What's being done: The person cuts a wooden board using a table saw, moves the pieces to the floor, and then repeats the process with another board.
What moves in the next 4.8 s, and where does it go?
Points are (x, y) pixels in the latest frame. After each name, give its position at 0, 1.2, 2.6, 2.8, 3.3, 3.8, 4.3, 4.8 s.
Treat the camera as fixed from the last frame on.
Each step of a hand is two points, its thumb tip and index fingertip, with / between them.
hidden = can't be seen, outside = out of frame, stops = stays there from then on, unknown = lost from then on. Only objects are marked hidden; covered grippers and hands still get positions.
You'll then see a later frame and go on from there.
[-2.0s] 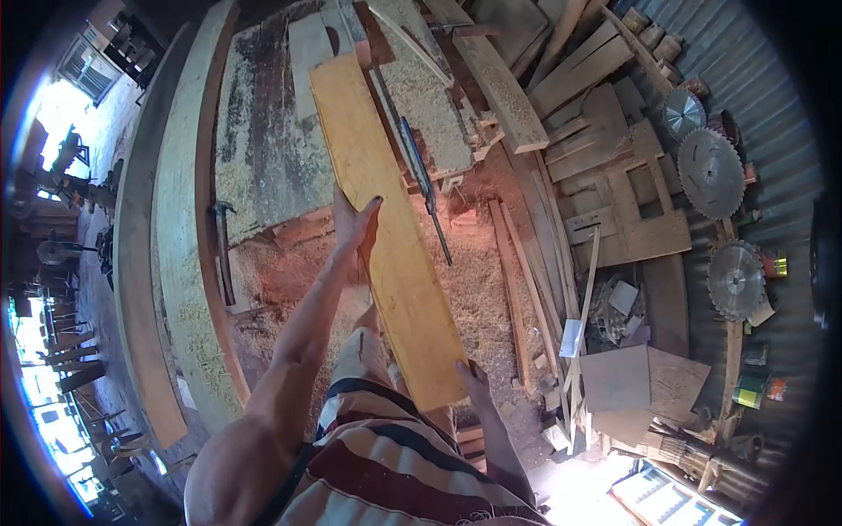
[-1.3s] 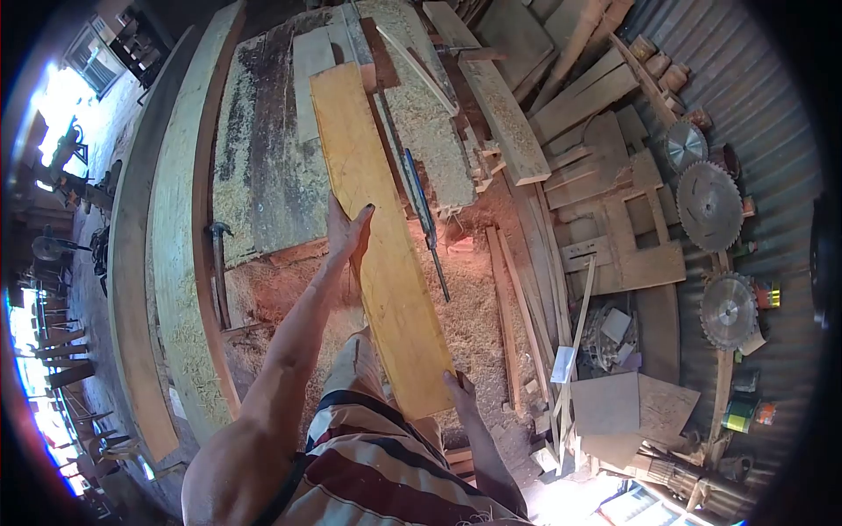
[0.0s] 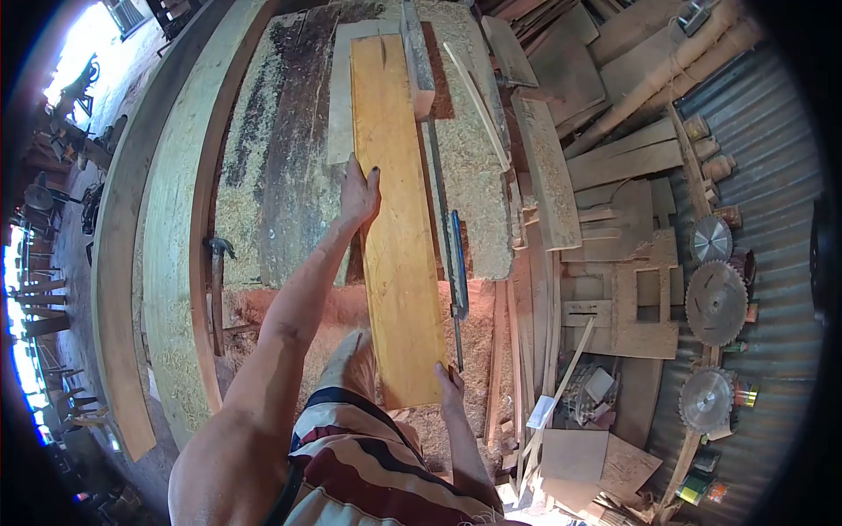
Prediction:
yellow wooden board: (397, 217) (391, 173) (380, 131) (380, 121) (378, 105) (376, 88) (373, 65) (374, 49)
left hand: (377, 172)/(359, 156) (390, 356)/(385, 302) (379, 278)/(376, 217) (376, 264)/(375, 203) (371, 228)/(372, 171) (368, 198)/(370, 143) (366, 167)/(366, 115) (362, 142)/(357, 99)
right hand: (438, 364)/(433, 367) (430, 299)/(430, 300) (413, 268)/(422, 234) (412, 254)/(419, 220) (405, 218)/(415, 187) (402, 188)/(411, 158) (397, 156)/(408, 130) (395, 135)/(405, 110)

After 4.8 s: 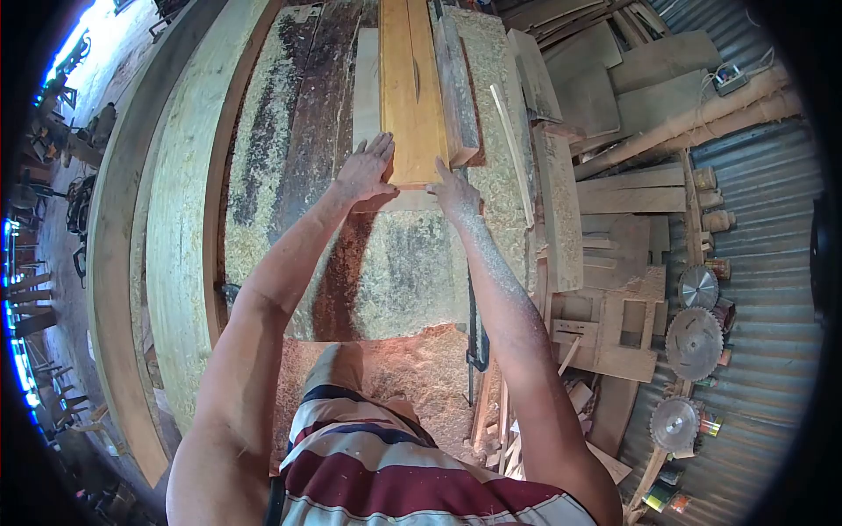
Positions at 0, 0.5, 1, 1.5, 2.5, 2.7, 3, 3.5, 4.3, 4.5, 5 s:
yellow wooden board: (413, 82) (409, 66) (405, 45) (387, 31) (328, 140) (328, 215) (337, 302) (382, 318) (390, 315) (391, 294) (388, 293)
narrow yellow wooden strip: hidden hidden hidden outside outside outside outside outside outside (242, 109) (247, 184)
left hand: (392, 192)/(389, 140) (391, 164)/(388, 115) (389, 133)/(389, 88) (367, 89)/(373, 57) (358, 296)/(314, 262) (373, 372)/(332, 339) (406, 440)/(370, 416) (381, 444)/(371, 431) (251, 300)/(229, 283) (237, 214)/(225, 206) (286, 283)/(261, 272)
right hand: (430, 188)/(441, 159) (431, 279)/(452, 258) (419, 289)/(446, 267) (417, 290)/(445, 266) (421, 294)/(443, 273) (385, 332)/(401, 317) (402, 398)/(387, 389) (449, 418)/(439, 414) (461, 445)/(458, 441) (460, 442)/(454, 438) (450, 433)/(447, 429)

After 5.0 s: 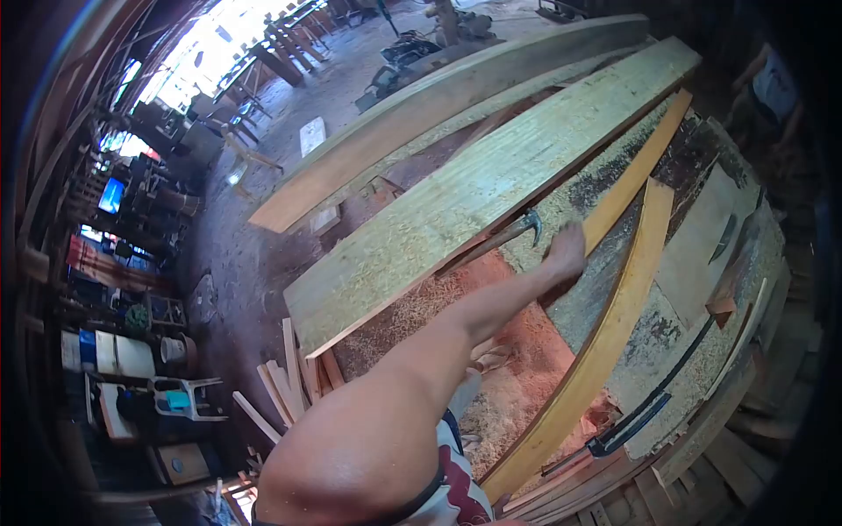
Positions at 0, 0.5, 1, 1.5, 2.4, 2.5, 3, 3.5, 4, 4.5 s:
yellow wooden board: (606, 342) (582, 388) (556, 412) (538, 424) (527, 426) (528, 425) (545, 424) (557, 434) (571, 435) (598, 418)
narrow yellow wooden strip: (631, 178) (505, 339) (344, 454) (261, 488) (256, 434) (260, 433) (289, 434) hidden hidden hidden
left hand: (578, 257)/(572, 232) (457, 396)/(441, 358) (358, 473)/(352, 447) (292, 525)/(289, 516) (291, 483)/(278, 479) (299, 481)/(284, 476) (382, 459)/(380, 445) (588, 382)/(579, 372) (601, 428)/(607, 398) (634, 399)/(641, 365)
right hand: (514, 474)/(505, 471) (520, 490)/(518, 476) (510, 497)/(521, 477) (510, 489)/(523, 475) (502, 484)/(507, 471) (503, 481)/(507, 468) (489, 491)/(490, 482) outside/(466, 525) (435, 511)/(433, 508) (477, 496)/(464, 494)

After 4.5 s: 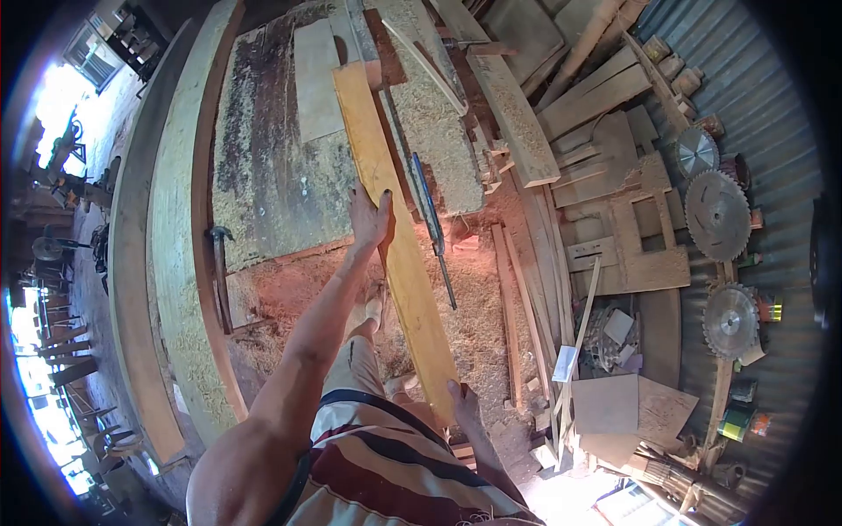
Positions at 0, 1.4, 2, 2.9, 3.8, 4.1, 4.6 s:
yellow wooden board: (396, 237) (360, 150) (344, 116) (341, 121) (326, 101) (322, 91) (319, 74)
left hand: (389, 194)/(362, 178) (359, 122)/(340, 115) (352, 101)/(337, 95) (389, 282)/(376, 218) (380, 246)/(363, 184) (374, 227)/(358, 166) (365, 199)/(352, 140)
right hand: (450, 382)/(450, 392) (425, 299)/(433, 318) (416, 260)/(422, 282) (404, 228)/(425, 226) (403, 245)/(400, 214) (395, 228)/(394, 196) (388, 195)/(386, 166)

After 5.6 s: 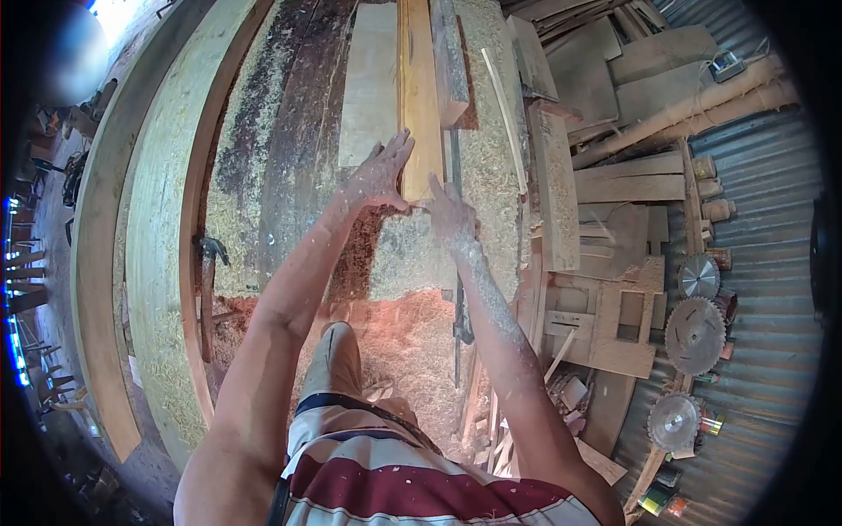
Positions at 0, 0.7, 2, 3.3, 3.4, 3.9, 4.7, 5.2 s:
yellow wooden board: (418, 89) (417, 73) outside stops
thin wooden offcut: hidden hidden hidden outside outside (290, 35) (517, 469) (513, 442)
left hand: (402, 210)/(410, 138) (407, 159)/(403, 154) (312, 270)/(312, 255) (245, 186)/(242, 172) (250, 151)/(244, 142) (304, 166)/(293, 168) (317, 413)/(310, 395) (219, 364)/(208, 349)
right hand: (432, 204)/(435, 175) (429, 159)/(433, 135) (439, 402)/(447, 382) (432, 425)/(428, 427) (435, 419)/(430, 418) (465, 430)/(472, 420) (462, 464)/(479, 446) (491, 487)/(506, 483)

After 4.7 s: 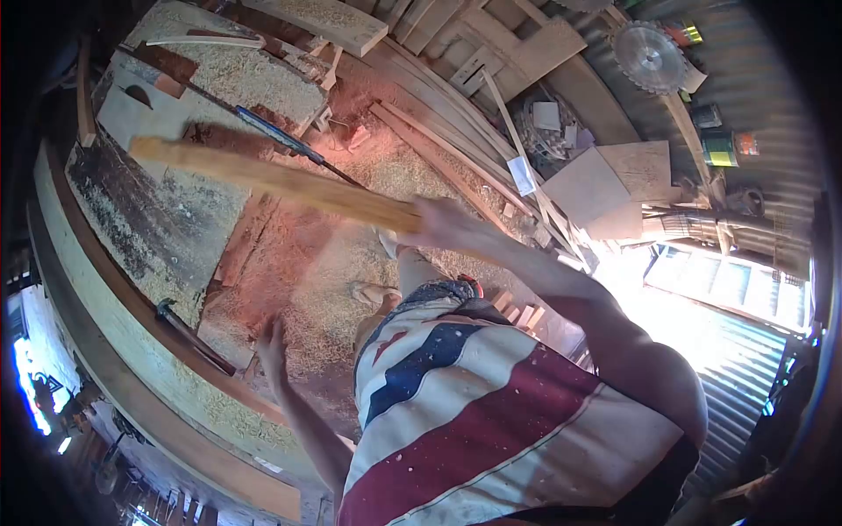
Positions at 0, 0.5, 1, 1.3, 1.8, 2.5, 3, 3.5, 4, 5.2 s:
yellow wooden board: (86, 95) (86, 95) (86, 95) (111, 190) (274, 336) (480, 425) (464, 455) (411, 494) hidden hidden
thin wooden offcut: (296, 184) (483, 187) hidden hidden hidden hidden hidden hidden hidden hidden
left hand: (279, 321)/(277, 315) (204, 358)/(198, 358) (153, 249)/(136, 274) (147, 228)/(145, 244) (392, 375)/(374, 385) (554, 389)/(560, 394) (505, 428)/(510, 427) (411, 500)/(414, 496) (372, 518)/(373, 515) outside
right hand: (405, 244)/(415, 215) (531, 248)/(545, 233) (536, 239)/(535, 216) (509, 250)/(514, 242) (247, 284)/(261, 285) (459, 430)/(460, 419) (411, 497)/(410, 490) (351, 522)/(344, 516) outside/(294, 524) outside/(208, 525)

